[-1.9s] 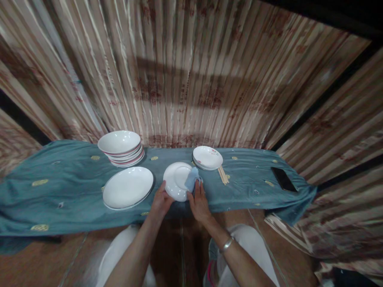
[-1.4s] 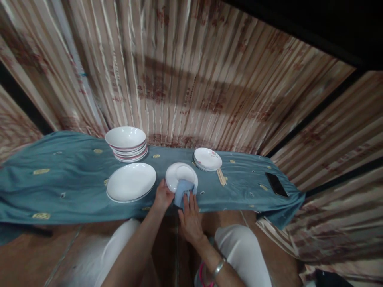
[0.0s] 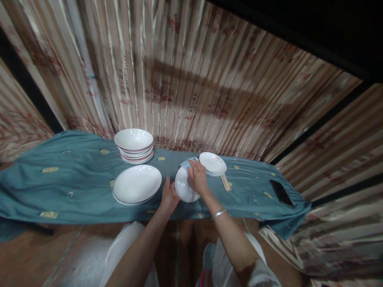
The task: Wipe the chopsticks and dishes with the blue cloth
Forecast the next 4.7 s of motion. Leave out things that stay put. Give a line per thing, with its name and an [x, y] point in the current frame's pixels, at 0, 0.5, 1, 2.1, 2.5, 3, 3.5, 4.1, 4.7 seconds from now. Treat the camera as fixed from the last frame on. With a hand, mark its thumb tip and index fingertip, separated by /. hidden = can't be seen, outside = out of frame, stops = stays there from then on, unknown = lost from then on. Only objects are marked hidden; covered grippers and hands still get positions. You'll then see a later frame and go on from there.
blue cloth: [189, 164] [198, 172] [198, 183] [177, 189] [173, 180] [178, 169] [196, 178] [181, 184] [183, 176]
left hand: [171, 177]/[184, 174] [177, 180]/[180, 178] [178, 185]/[177, 176] [169, 184]/[175, 181] [167, 184]/[174, 179] stops
right hand: [189, 168]/[189, 161] [200, 175]/[201, 169] [194, 193]/[202, 184] [181, 206]/[174, 196] [171, 191]/[168, 184] [178, 176]/[178, 170] [195, 183]/[196, 176] [183, 194]/[183, 184] [184, 182]/[185, 174]

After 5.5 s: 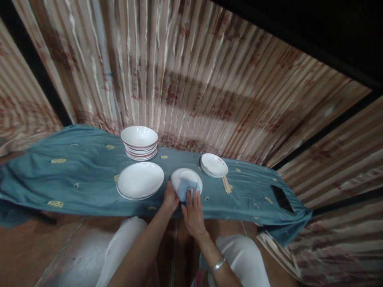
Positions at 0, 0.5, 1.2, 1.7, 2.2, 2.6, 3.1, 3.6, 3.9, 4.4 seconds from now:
blue cloth: [186, 190] [175, 183] [172, 170] [194, 169] [198, 185] [187, 193] [182, 187] [193, 181] [205, 181] [225, 190]
round white dish with thin dark rim: [186, 183] [187, 183] [187, 184] [186, 184] [186, 182] [186, 183] [188, 181] [191, 176] [196, 175] [205, 183]
left hand: [170, 181]/[179, 177] [169, 182]/[175, 180] [172, 181]/[177, 176] [175, 183]/[178, 180] [175, 183]/[178, 179] [177, 183]/[178, 181] [181, 182]/[181, 182] [190, 183]/[191, 183] [192, 182]/[192, 182] [192, 186]/[189, 181]
right hand: [184, 205]/[188, 190] [178, 195]/[171, 188] [176, 172]/[174, 171] [196, 175]/[195, 171] [191, 195]/[199, 186] [183, 213]/[185, 196] [184, 209]/[179, 192] [198, 192]/[197, 177] [209, 193]/[209, 177] [216, 189]/[215, 186]

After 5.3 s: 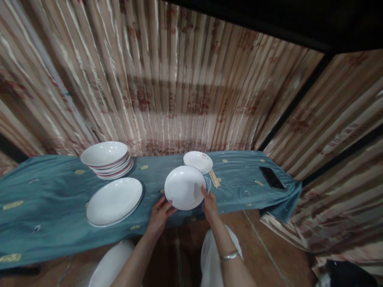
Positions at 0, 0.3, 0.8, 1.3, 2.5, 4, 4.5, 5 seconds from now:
blue cloth: [208, 185] [200, 199] [205, 184] [204, 181] [200, 180] [145, 200] [142, 200] [145, 199]
round white dish with thin dark rim: [185, 187] [184, 182] [198, 162] stops
left hand: [173, 200]/[172, 194] [175, 196]/[172, 192] [189, 170]/[185, 169] [190, 166]/[189, 167] [195, 166]/[186, 162] [103, 214]/[86, 211] [105, 219]/[91, 209] [110, 218]/[85, 211]
right hand: [201, 186]/[199, 184] [200, 190]/[197, 193] [211, 179]/[208, 178] [210, 176]/[209, 171] [207, 175]/[205, 172] [139, 199]/[142, 193] [137, 202]/[138, 198] [142, 201]/[142, 194]

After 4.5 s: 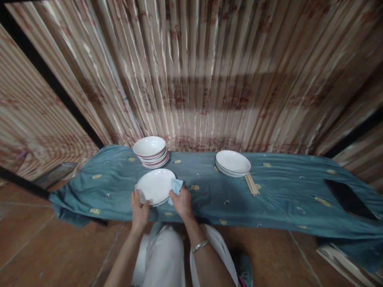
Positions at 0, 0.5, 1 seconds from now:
blue cloth: [175, 190] [178, 190] [207, 189]
large plain white plate: [156, 187] [157, 185] [183, 181]
left hand: [147, 199]/[138, 189] [151, 199]/[135, 189] [175, 192]/[159, 179]
right hand: [172, 190]/[172, 187] [175, 190]/[176, 184] [203, 189]/[200, 186]

